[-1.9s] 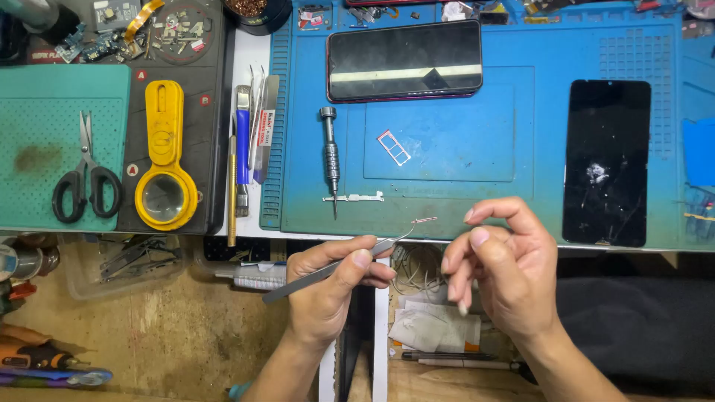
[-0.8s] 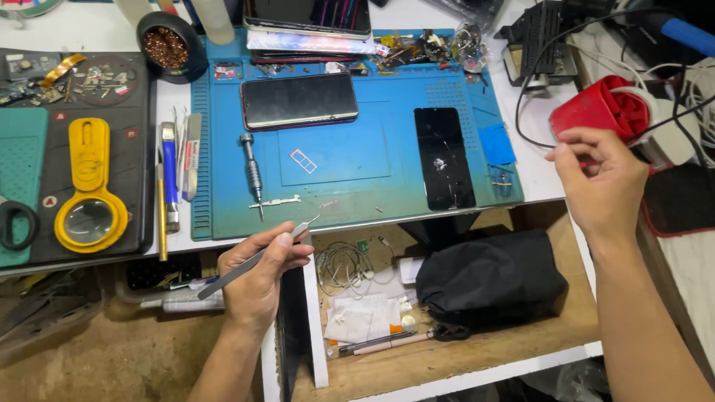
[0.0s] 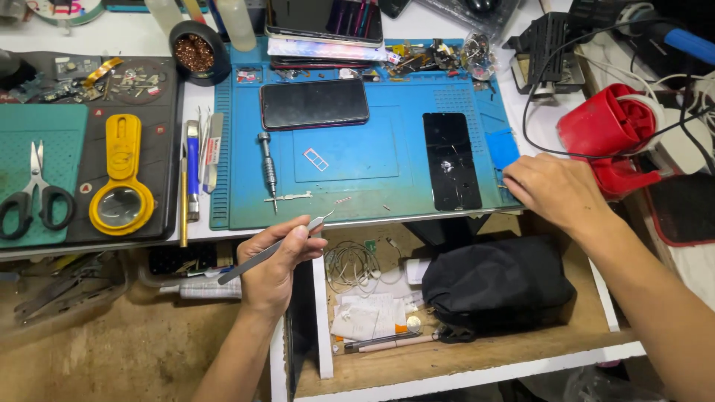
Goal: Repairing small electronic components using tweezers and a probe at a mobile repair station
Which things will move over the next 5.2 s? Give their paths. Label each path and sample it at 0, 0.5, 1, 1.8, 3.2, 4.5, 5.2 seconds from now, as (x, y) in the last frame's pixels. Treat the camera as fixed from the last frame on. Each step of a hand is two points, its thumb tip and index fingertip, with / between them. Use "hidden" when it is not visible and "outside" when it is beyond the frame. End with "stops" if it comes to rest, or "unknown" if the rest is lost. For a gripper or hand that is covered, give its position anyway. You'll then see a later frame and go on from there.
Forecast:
curved metal tweezers: (274, 248) (276, 249) (277, 250) (282, 250) (395, 220) (403, 225) (403, 225)
small pink phone button strip: (341, 201) (344, 200) (345, 203) (349, 205) (451, 174) (454, 183) (455, 184)
thin metal probe pin: (500, 175) (491, 179) (482, 183) (474, 185) (481, 179) (457, 190) (458, 190)
left hand: (303, 230)/(309, 219) (305, 230)/(311, 219) (305, 234)/(307, 220) (309, 236)/(312, 225) (422, 203)/(419, 191) (425, 210)/(427, 204) (426, 211)/(428, 203)
right hand: (508, 181)/(518, 180) (526, 157)/(526, 155) (491, 186)/(487, 182) (487, 192)/(483, 185) (489, 187)/(486, 183) (464, 194)/(464, 193) (463, 193)/(464, 193)

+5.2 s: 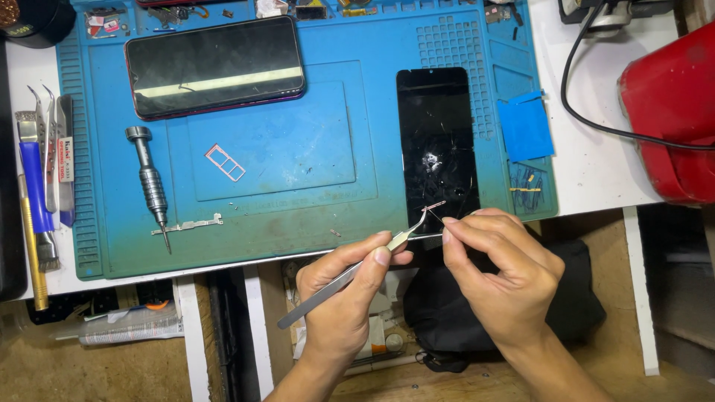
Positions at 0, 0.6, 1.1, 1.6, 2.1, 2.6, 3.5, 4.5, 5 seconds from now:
thin metal probe pin: (438, 218) (438, 217) (452, 213) (482, 205) (473, 200) (470, 199) (453, 229) (439, 233) (437, 233)
right hand: (447, 222)/(446, 225) (447, 223)/(447, 226) (464, 223)/(465, 224) (498, 215)/(495, 210) (490, 212)/(483, 204) (486, 209)/(482, 201) (466, 235)/(468, 255) (450, 241)/(446, 255) (450, 240)/(443, 254)

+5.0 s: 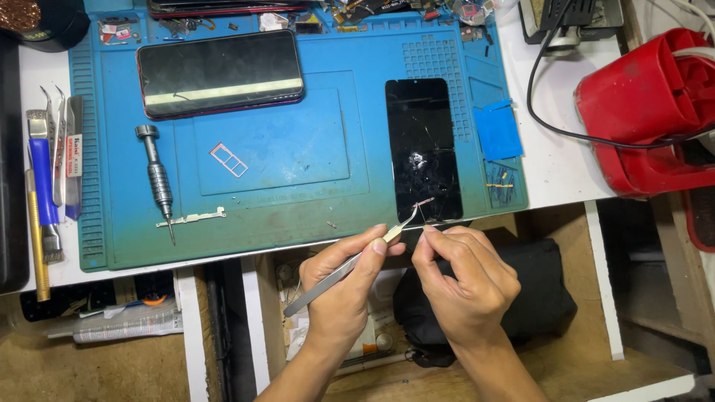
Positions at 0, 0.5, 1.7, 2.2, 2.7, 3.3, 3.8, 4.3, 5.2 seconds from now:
thin metal probe pin: (423, 218) (423, 217) (423, 216) (423, 217) (423, 217) (482, 200) (455, 195) (468, 191) (429, 223)
right hand: (435, 224)/(429, 236) (434, 223)/(429, 235) (434, 223)/(429, 235) (434, 224)/(428, 235) (435, 224)/(428, 235) (491, 212)/(496, 207) (473, 203)/(470, 201) (480, 200)/(476, 198) (436, 235)/(440, 244)

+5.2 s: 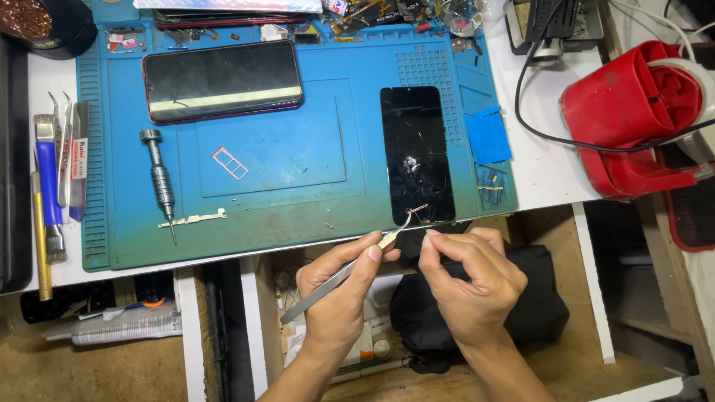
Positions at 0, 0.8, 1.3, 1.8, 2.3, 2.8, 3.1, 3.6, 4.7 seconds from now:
curved metal tweezers: (346, 270) (347, 270) (348, 270) (348, 269) (349, 269) (347, 269) (346, 270) (345, 269) (356, 283)
small pink phone button strip: (418, 208) (419, 208) (419, 208) (419, 208) (419, 208) (419, 208) (419, 210) (419, 210) (441, 235)
thin metal probe pin: (421, 222) (421, 222) (421, 221) (420, 222) (420, 222) (483, 197) (461, 199) (442, 203) (450, 205)
left hand: (379, 251)/(382, 235) (379, 251)/(383, 236) (379, 250)/(383, 236) (379, 250)/(383, 236) (379, 250)/(383, 236) (378, 252)/(382, 238) (377, 253)/(381, 237) (376, 253)/(381, 236) (390, 273)/(396, 257)
right hand: (428, 234)/(431, 242) (427, 233)/(429, 240) (427, 231)/(429, 241) (428, 231)/(429, 242) (426, 233)/(429, 242) (490, 205)/(491, 202) (474, 207)/(474, 203) (459, 213)/(455, 201) (461, 233)/(437, 233)

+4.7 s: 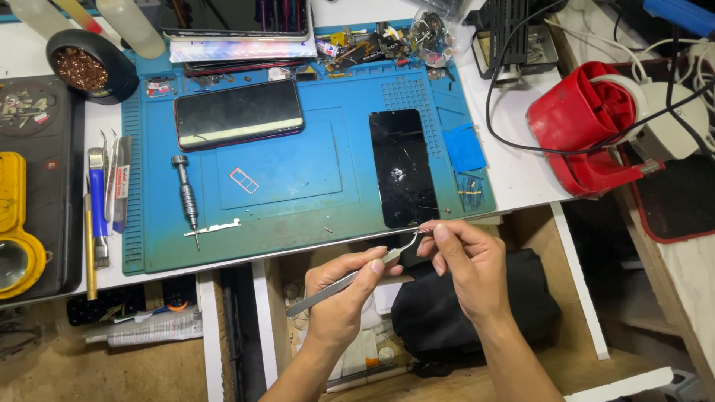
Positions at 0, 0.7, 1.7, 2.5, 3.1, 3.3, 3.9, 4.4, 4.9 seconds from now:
curved metal tweezers: (353, 277) (353, 277) (272, 253) (227, 223) stops
small pink phone button strip: (422, 230) (423, 231) (367, 265) (371, 270) (376, 260) (383, 244) (372, 245) (372, 247) (367, 251)
left hand: (381, 264)/(386, 251) (381, 264)/(386, 251) (282, 231)/(286, 213) (212, 202)/(238, 205) (200, 204)/(238, 197) (194, 203)/(218, 191) (356, 280)/(358, 247) (363, 278)/(362, 245) (363, 270)/(360, 261)
right hand: (439, 227)/(421, 230) (435, 225)/(423, 236) (384, 259)/(373, 265) (387, 267)/(380, 272) (392, 256)/(384, 258) (397, 243)/(387, 244) (391, 248)/(379, 249) (381, 258)/(371, 263) (377, 261)/(375, 278)

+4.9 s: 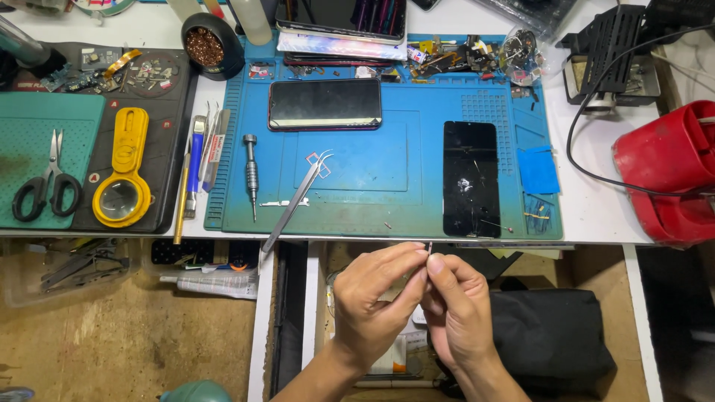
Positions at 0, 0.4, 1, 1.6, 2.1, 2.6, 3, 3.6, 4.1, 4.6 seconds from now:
small pink phone button strip: (429, 250) (437, 266) (445, 284) (460, 232) (458, 229) (476, 235) (470, 232) (475, 217) (469, 216) (468, 215)
thin metal probe pin: (496, 226) (496, 226) (496, 226) (493, 223) (494, 222) (498, 223) (501, 212) (496, 212) (504, 213) (483, 226)
left hand: (425, 265)/(426, 256) (425, 280)/(434, 270) (431, 279)/(433, 279) (452, 235)/(453, 231) (448, 232)/(449, 230) (465, 237)/(463, 238) (463, 232)/(463, 230) (468, 219)/(469, 217) (462, 218)/(463, 217) (456, 219)/(459, 217)
right hand: (434, 263)/(429, 279) (436, 275)/(433, 288) (433, 296)/(439, 302) (508, 227)/(510, 213) (511, 222)/(505, 219) (514, 224)/(509, 224) (519, 218)/(515, 216) (515, 219)/(512, 216) (517, 215)/(514, 214) (495, 231)/(496, 233)

